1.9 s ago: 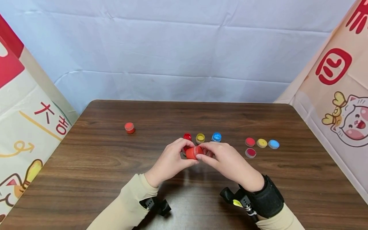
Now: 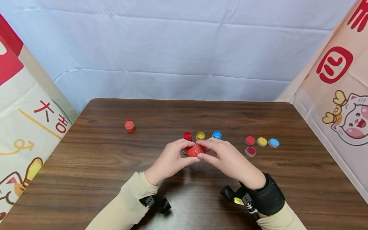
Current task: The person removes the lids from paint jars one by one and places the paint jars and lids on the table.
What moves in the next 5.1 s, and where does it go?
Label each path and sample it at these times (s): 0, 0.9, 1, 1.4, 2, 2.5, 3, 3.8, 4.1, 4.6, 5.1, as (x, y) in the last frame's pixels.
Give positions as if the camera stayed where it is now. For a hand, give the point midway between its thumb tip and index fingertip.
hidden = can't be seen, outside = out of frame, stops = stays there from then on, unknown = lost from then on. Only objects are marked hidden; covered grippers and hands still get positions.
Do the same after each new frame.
orange-red paint jar: (192, 151) (196, 154) (196, 154) (197, 155) (197, 154) (198, 154) (198, 155) (200, 149) (202, 146) stops
orange-red jar lid: (199, 149) (204, 153) (204, 154) (205, 155) (208, 152) (210, 151) (214, 151) (248, 142) (266, 142) (267, 151) (266, 152)
left hand: (203, 154) (207, 156) (207, 157) (208, 157) (207, 155) (206, 156) (206, 156) (208, 150) stops
right hand: (202, 151) (206, 156) (206, 156) (207, 157) (210, 156) (212, 154) (215, 153) (250, 142) (265, 144) (270, 155) (269, 156)

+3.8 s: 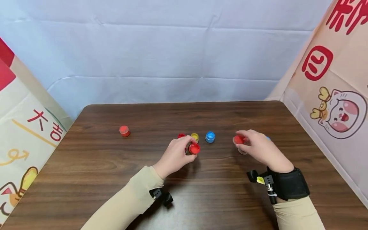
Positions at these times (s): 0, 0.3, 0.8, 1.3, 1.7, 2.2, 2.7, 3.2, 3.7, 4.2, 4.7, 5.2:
orange-red jar lid: (239, 141) (256, 140) (257, 148) (257, 150) (256, 150) (257, 150) (256, 150) (255, 149) hidden hidden hidden (258, 151)
orange paint jar with lid: (124, 131) (124, 131) (124, 131) (124, 131) (124, 131) (124, 131) (124, 131) (124, 131) (124, 131) (129, 130) (154, 127) (181, 136)
left hand: (201, 150) (202, 147) (202, 147) (202, 147) (201, 147) (198, 146) (148, 119) (126, 125) (130, 131) (136, 131) (162, 129) (187, 138)
right hand: (241, 141) (256, 141) (262, 152) (261, 153) (261, 153) (261, 153) (260, 153) (261, 153) (248, 142) (231, 139) (217, 138) (196, 137)

